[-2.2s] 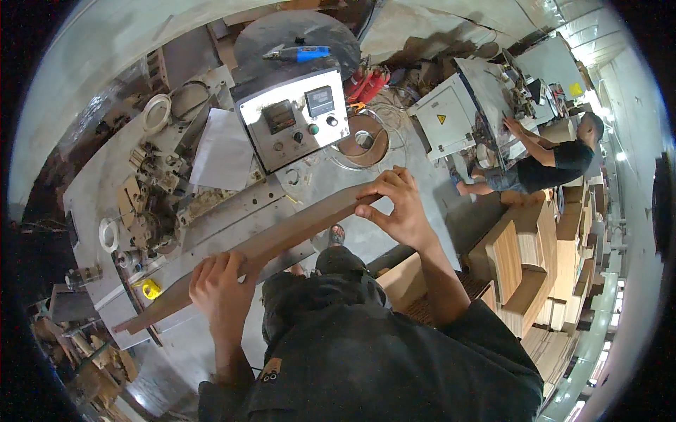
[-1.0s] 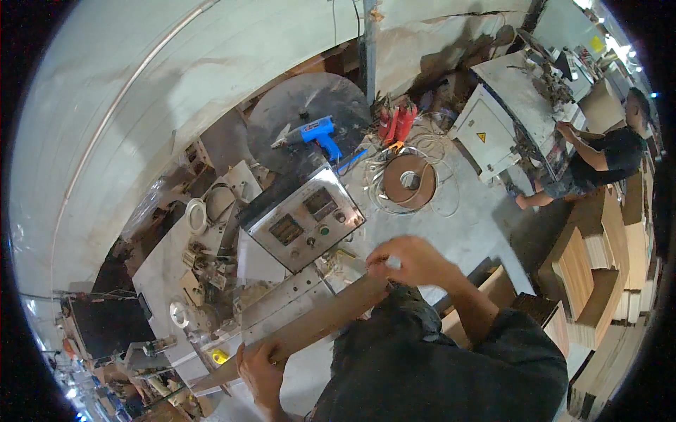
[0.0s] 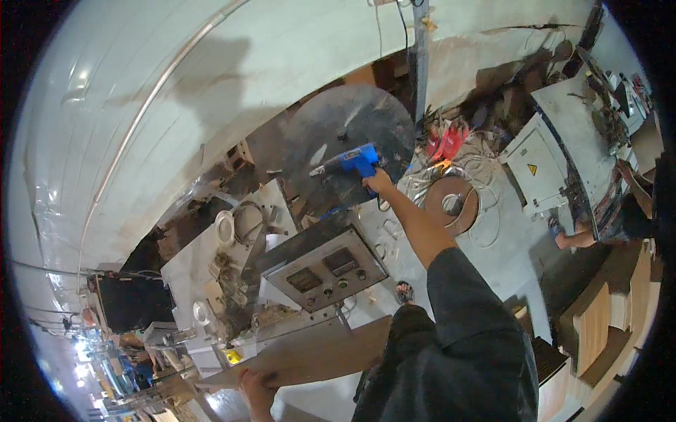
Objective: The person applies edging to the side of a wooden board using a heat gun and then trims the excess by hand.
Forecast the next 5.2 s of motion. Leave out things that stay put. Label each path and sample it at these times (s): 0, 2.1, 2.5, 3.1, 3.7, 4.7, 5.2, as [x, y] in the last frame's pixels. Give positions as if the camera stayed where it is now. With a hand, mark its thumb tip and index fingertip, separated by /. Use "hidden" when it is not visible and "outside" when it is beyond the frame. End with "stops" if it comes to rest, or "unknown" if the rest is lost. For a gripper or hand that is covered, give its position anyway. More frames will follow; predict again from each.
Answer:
brown wooden board: [306, 361] [355, 325] [357, 308] [334, 339] [320, 343] [317, 350] [287, 368]
blue heat gun: [354, 160] [535, 327] [553, 277] [562, 319] [454, 396] [423, 374] [411, 396]
left hand: [279, 382]/[275, 375] [276, 343]/[270, 340] [265, 339]/[268, 338] [286, 355]/[266, 362] [287, 352]/[269, 340] [288, 358]/[267, 348] [289, 371]/[273, 370]
right hand: [364, 184]/[370, 176] [512, 322]/[511, 322] [527, 281]/[533, 281] [537, 327]/[546, 314] [469, 390]/[500, 386] [435, 379]/[488, 362] [460, 394]/[473, 373]

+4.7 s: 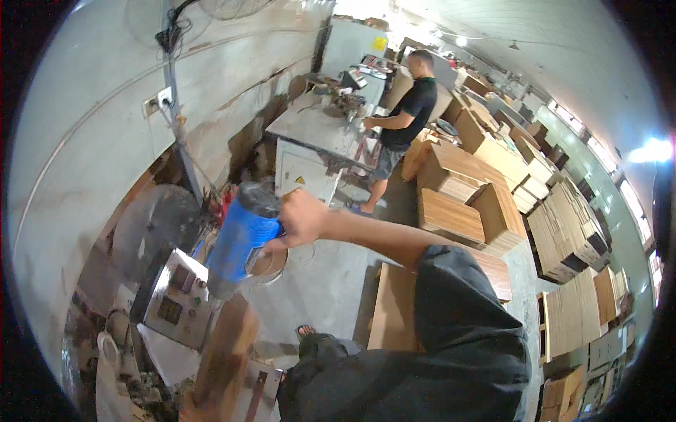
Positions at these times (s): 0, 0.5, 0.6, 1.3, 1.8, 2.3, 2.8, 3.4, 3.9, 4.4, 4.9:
brown wooden board: [222, 364] [211, 390] [211, 390] [221, 370] [216, 381] [209, 388] stops
blue heat gun: [241, 238] [259, 238] [260, 240] [223, 267] [242, 263] [241, 264] [248, 248] [239, 260] [247, 250] [245, 245] [227, 264]
left hand: [208, 387]/[190, 395] [216, 393]/[205, 402] [216, 393]/[205, 402] [204, 393]/[187, 398] [211, 393]/[199, 401] [213, 390]/[202, 401] [215, 389]/[202, 401] [215, 389]/[203, 401] [215, 389]/[203, 400] stops
right hand: [268, 255]/[288, 222] [287, 241]/[273, 220] [287, 245]/[271, 226] [252, 275]/[265, 241] [274, 267]/[277, 234] [269, 269]/[246, 248] [269, 249]/[259, 239] [263, 263]/[251, 249] [274, 249]/[255, 236] [267, 244]/[249, 234] [256, 265]/[234, 247]

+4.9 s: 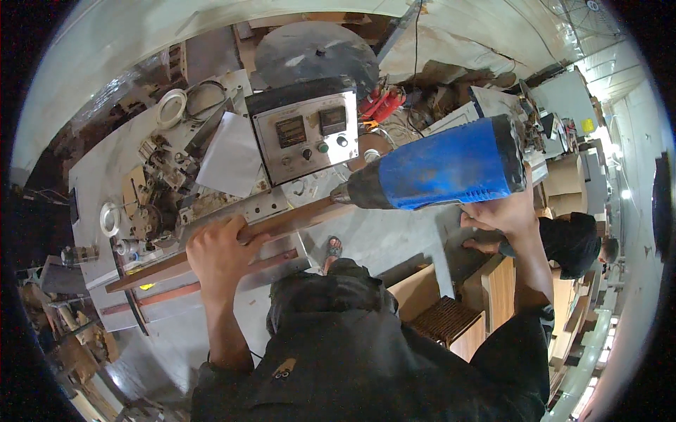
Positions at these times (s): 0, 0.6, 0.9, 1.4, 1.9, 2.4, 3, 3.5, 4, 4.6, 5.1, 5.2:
brown wooden board: [259, 231] [258, 230] [258, 230] [255, 232] [254, 232] [255, 229] [257, 239] [259, 240] [255, 243] [269, 240] [270, 250] [271, 249]
blue heat gun: [438, 168] [456, 169] [435, 169] [462, 173] [443, 170] [449, 171] [494, 129] [373, 86] [315, 78] [326, 70] stops
left hand: [268, 238]/[239, 233] [264, 236]/[237, 233] [264, 236]/[238, 229] [263, 238]/[240, 231] [264, 237]/[239, 234] [267, 236]/[241, 229] [264, 245]/[242, 243] [249, 262]/[239, 263] [241, 267]/[235, 260] [250, 261]/[246, 261] [252, 270]/[247, 273] [252, 271]/[247, 273]
right hand: [461, 198]/[465, 166] [474, 196]/[477, 170] [461, 198]/[466, 172] [484, 198]/[489, 176] [463, 199]/[469, 174] [474, 200]/[475, 175] [483, 160]/[493, 159] [377, 93]/[379, 102] [321, 85]/[328, 91] [367, 224]/[347, 203] [365, 236]/[351, 228] [364, 237]/[352, 227]

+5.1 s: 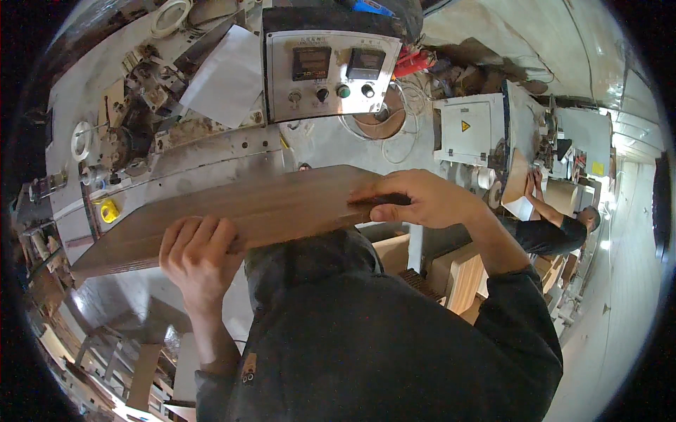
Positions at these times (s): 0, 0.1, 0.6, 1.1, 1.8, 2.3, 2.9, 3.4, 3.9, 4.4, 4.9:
brown wooden board: [254, 214] [255, 213] [257, 209] [259, 209] [260, 206] [260, 209] [262, 212] [261, 209] [259, 209] [251, 204] [284, 203]
left hand: [227, 236]/[221, 241] [227, 236]/[221, 241] [238, 228]/[221, 234] [245, 231]/[221, 233] [240, 228]/[222, 230] [237, 231]/[222, 234] [233, 228]/[219, 237] [237, 224]/[217, 228] [228, 221]/[215, 232] [224, 219]/[210, 225] [241, 210]/[203, 185]
right hand: [374, 220]/[357, 202] [373, 220]/[359, 201] [369, 215]/[357, 197] [368, 215]/[358, 198] [366, 214]/[360, 199] [364, 210]/[359, 200] [369, 221]/[350, 203] [361, 225]/[353, 208] [359, 213]/[354, 202] [354, 219]/[344, 201] [333, 206]/[340, 195]

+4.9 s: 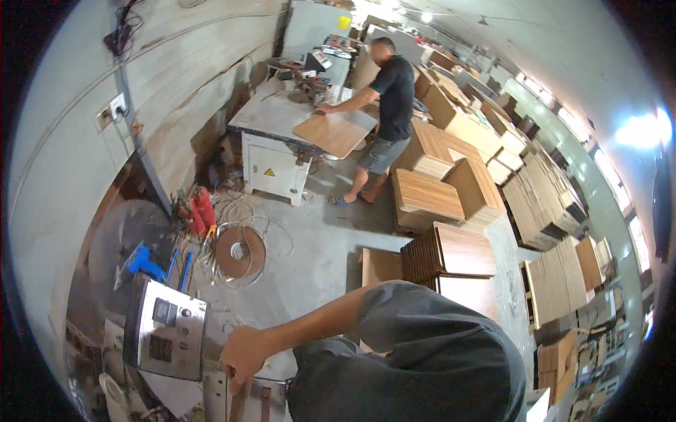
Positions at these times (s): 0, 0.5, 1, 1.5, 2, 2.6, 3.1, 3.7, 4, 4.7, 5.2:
brown wooden board: [239, 406] [237, 411] [234, 420] outside outside outside outside outside outside outside outside
left hand: outside outside outside [241, 415]/[230, 415] [215, 392]/[208, 397] [202, 394]/[205, 398] outside outside outside [233, 421]/outside outside
right hand: [237, 389]/[241, 374] [234, 398]/[237, 377] [241, 388]/[234, 383] [244, 370]/[240, 358] [222, 385]/[212, 369] [220, 386]/[203, 371] [265, 324]/[244, 342] [253, 342]/[244, 373] [252, 338]/[244, 373] [252, 333]/[239, 359] [260, 322]/[235, 319]

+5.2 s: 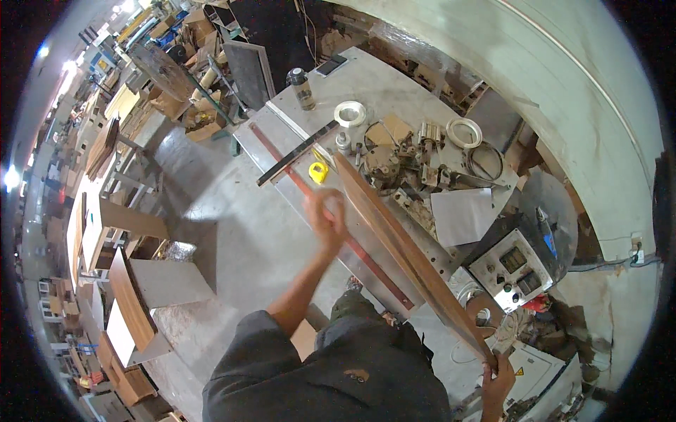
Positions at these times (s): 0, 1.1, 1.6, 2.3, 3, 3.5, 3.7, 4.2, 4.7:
brown wooden board: [407, 253] [431, 284] [440, 303] [456, 305] [456, 310] [455, 313] [458, 314] [459, 315] [463, 311]
long black flat file: [297, 153] [249, 170] [490, 320] [475, 313] [462, 302] [442, 275] [472, 314] [495, 356] [481, 340]
left hand: [342, 205]/[337, 198] [262, 172]/[255, 168] [441, 352]/[436, 342] [454, 344]/[435, 347] [447, 329]/[427, 328] [446, 297]/[423, 313] [454, 341]/[438, 348] [473, 376]/[457, 375] [461, 359]/[443, 361]
right hand: [483, 366]/[499, 350] [479, 359]/[489, 355] [466, 355]/[474, 354] [467, 354]/[479, 351] unknown

